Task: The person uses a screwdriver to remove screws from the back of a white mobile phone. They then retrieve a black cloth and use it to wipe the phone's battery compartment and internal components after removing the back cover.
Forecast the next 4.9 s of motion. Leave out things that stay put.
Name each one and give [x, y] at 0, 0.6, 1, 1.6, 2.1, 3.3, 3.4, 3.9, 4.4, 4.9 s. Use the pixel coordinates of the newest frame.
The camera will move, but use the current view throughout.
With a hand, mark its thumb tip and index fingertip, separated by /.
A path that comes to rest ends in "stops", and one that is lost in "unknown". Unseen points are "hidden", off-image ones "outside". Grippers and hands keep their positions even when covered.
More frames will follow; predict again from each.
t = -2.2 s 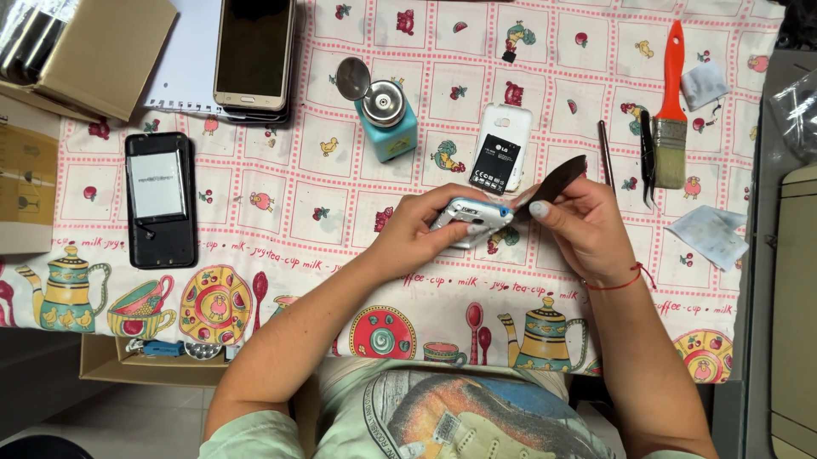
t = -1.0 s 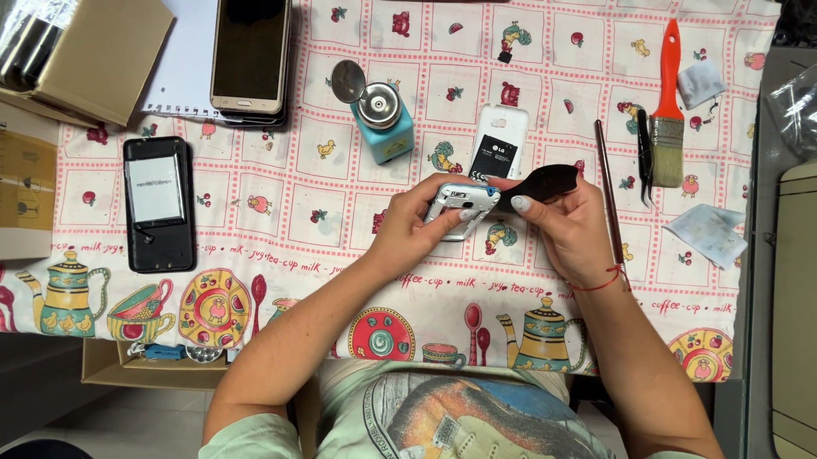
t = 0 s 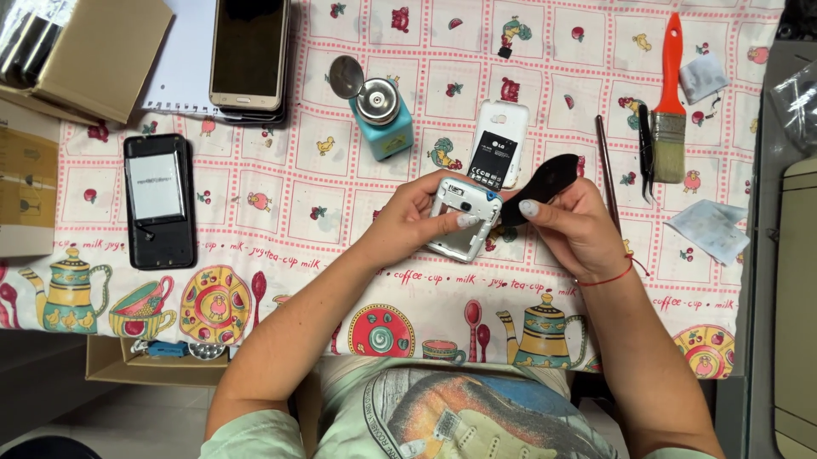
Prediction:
white phone body with blue trim: [462, 219] [459, 213] [456, 213] [457, 212] [457, 212] [455, 212] [455, 212] stops
black flat pry tool: [541, 187] [515, 196] [533, 185] [530, 189] [524, 191] [524, 197] [522, 199] [520, 199] stops
left hand: [470, 215]/[476, 180] [466, 206]/[470, 174] [467, 205]/[478, 164] [470, 203]/[473, 159] [469, 202]/[471, 159] [465, 200]/[470, 164] [464, 198]/[468, 163] [465, 201]/[462, 163] [462, 197]/[457, 161] [460, 194]/[456, 157]
right hand: [519, 211]/[520, 200] [501, 213]/[496, 199] [516, 199]/[502, 196] [519, 206]/[508, 200] [517, 209]/[505, 202] [512, 215]/[497, 204] [512, 219]/[500, 212] [513, 215]/[504, 210] [511, 215]/[503, 215] [508, 210]/[495, 203]

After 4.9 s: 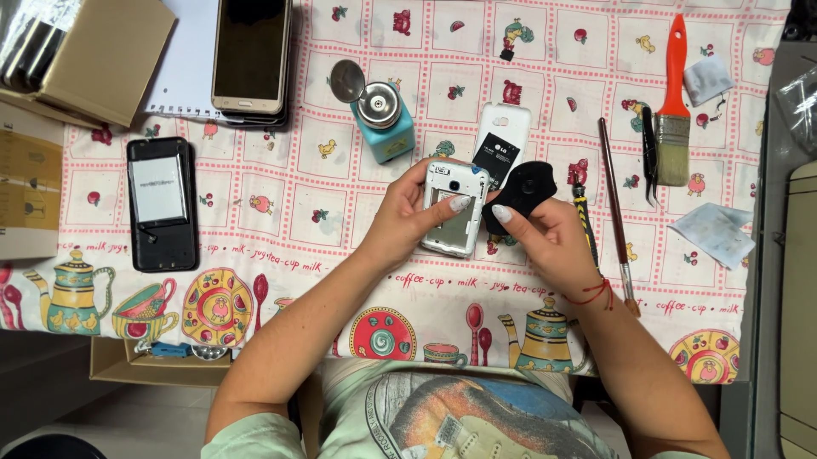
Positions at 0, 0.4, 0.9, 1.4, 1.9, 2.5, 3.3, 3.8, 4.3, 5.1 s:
white phone body with blue trim: [454, 209] [454, 210] [459, 215] [452, 206] [456, 209] [453, 209] [451, 211] [462, 222] [469, 229] [466, 217]
black flat pry tool: [520, 196] [518, 198] [514, 201] [518, 204] [526, 203] [526, 203] [523, 202] [563, 194] [546, 212] [530, 200]
left hand: [462, 198]/[457, 160] [466, 202]/[463, 162] [471, 210]/[469, 172] [458, 193]/[454, 159] [457, 198]/[453, 161] [461, 204]/[451, 171] [458, 206]/[452, 170] [467, 235]/[468, 204] [471, 238]/[487, 217] [472, 225]/[490, 199]
right hand: [510, 213]/[497, 206] [500, 209]/[484, 203] [504, 222]/[490, 219] [506, 224]/[493, 210] [504, 218]/[497, 215] [514, 216]/[517, 245] [511, 220]/[498, 212] [528, 208]/[519, 191] [528, 223]/[519, 219] [516, 211]/[513, 207]

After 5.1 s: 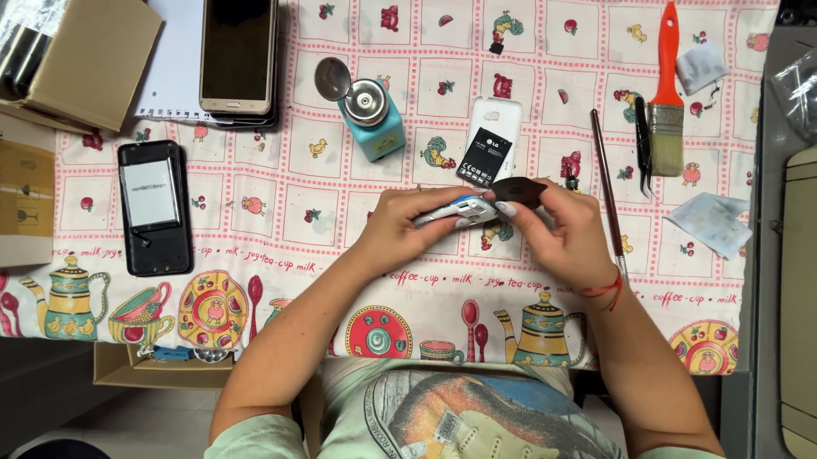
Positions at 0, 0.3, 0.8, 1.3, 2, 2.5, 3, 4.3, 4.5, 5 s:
black flat pry tool: [521, 194] [519, 187] [517, 173] [518, 171] [523, 181] [516, 188] [528, 176] [527, 189] stops
right hand: [508, 205]/[504, 201] [509, 203]/[502, 193] [499, 190]/[494, 174] [512, 193]/[511, 178] [513, 201]/[514, 191] [505, 212]/[500, 200] [509, 198]/[504, 189] stops

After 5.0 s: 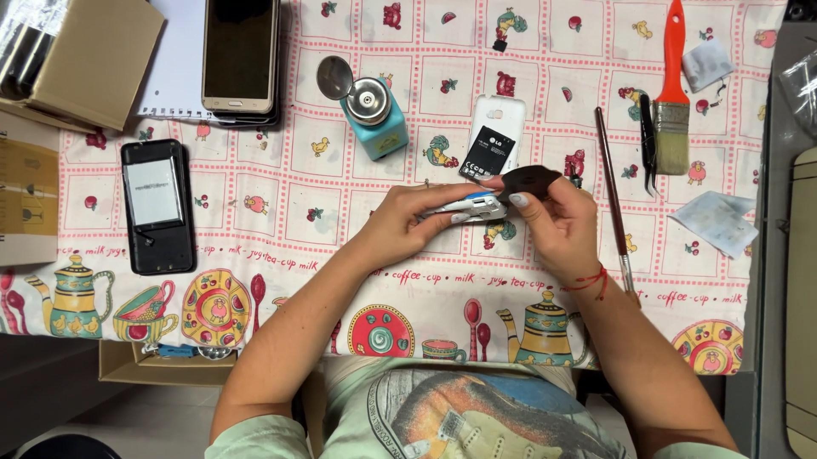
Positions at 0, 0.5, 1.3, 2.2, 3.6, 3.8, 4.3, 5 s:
white phone body with blue trim: [463, 210] [477, 216] [454, 190] [452, 198] [461, 201] [460, 197] [465, 201] [469, 205]
black flat pry tool: [527, 184] [536, 167] [529, 190] [529, 206] [548, 191] [555, 192] stops
left hand: [459, 216]/[481, 190] [473, 227]/[494, 190] [449, 189]/[451, 166] [449, 205]/[456, 164] [460, 208]/[465, 176] [457, 206]/[462, 175] [460, 209]/[473, 184] [463, 211]/[479, 188]
right hand: [514, 192]/[501, 189] [519, 179]/[506, 169] [527, 184]/[522, 171] [523, 201]/[512, 207] [540, 180]/[546, 169] [531, 186]/[538, 178] [524, 202]/[534, 189] [515, 202]/[517, 198]

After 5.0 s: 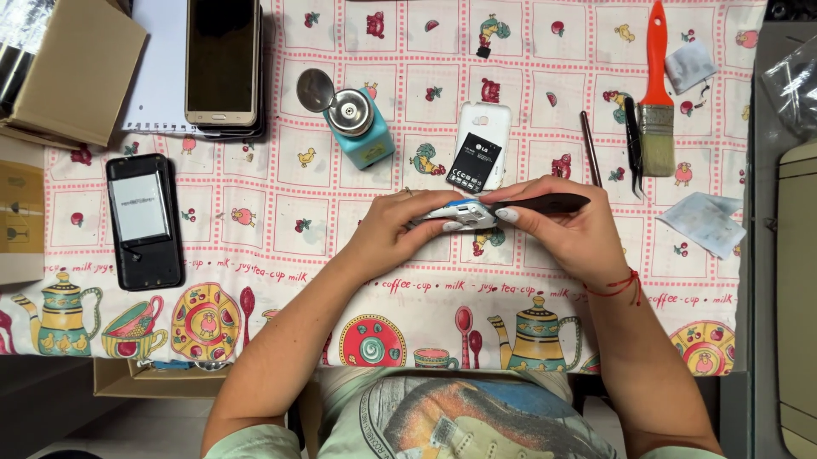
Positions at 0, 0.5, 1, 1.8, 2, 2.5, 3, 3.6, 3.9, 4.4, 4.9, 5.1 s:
black flat pry tool: [541, 204] [537, 201] [536, 205] [529, 201] [538, 192] [543, 187] [536, 196] [532, 199] [527, 200] [528, 191] [528, 191] [536, 190]
right hand: [500, 212]/[502, 208] [497, 204]/[502, 203] [495, 218]/[501, 220] [493, 216]/[498, 211] [500, 208]/[503, 201] [516, 191]/[510, 190] [504, 205]/[503, 200] [501, 201]/[501, 204] [493, 200]/[496, 205] [499, 202]/[492, 204] [503, 202]/[489, 202] [505, 199]/[494, 194]

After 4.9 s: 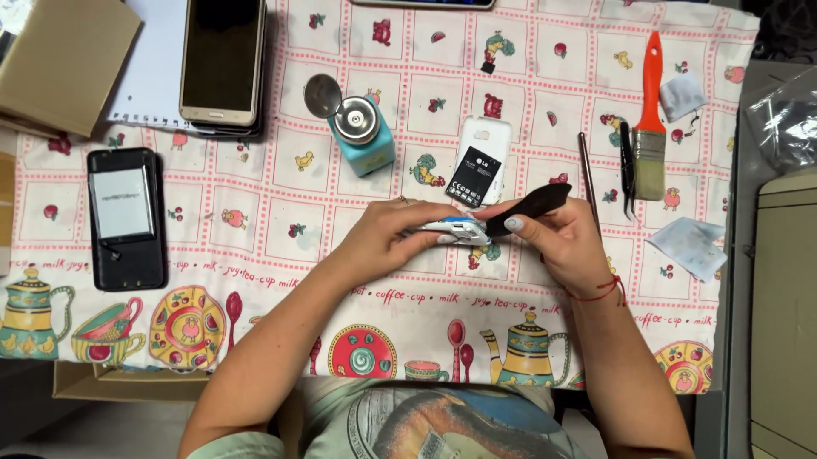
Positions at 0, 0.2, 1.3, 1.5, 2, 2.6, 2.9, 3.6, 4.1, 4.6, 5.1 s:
white phone body with blue trim: [452, 231] [451, 226] [449, 236] [451, 230] [441, 208] stops
black flat pry tool: [529, 208] [538, 208] [517, 210] [526, 200] [543, 183] [534, 181] [526, 186] [521, 190] [521, 195] [513, 206] [513, 206]
left hand: [445, 235]/[464, 212] [444, 231]/[460, 204] [446, 237]/[466, 213] [448, 235]/[467, 207] [443, 215]/[445, 178] [446, 216]/[448, 179] [444, 215]/[448, 180] stops
right hand: [503, 218]/[489, 217] [506, 216]/[495, 210] [491, 219]/[471, 206] [501, 210]/[481, 200] [523, 189]/[513, 186] [514, 186]/[507, 185] [510, 190]/[501, 191] [501, 199]/[499, 198] [503, 198]/[500, 198] [490, 210]/[489, 205] [494, 207]/[487, 205]

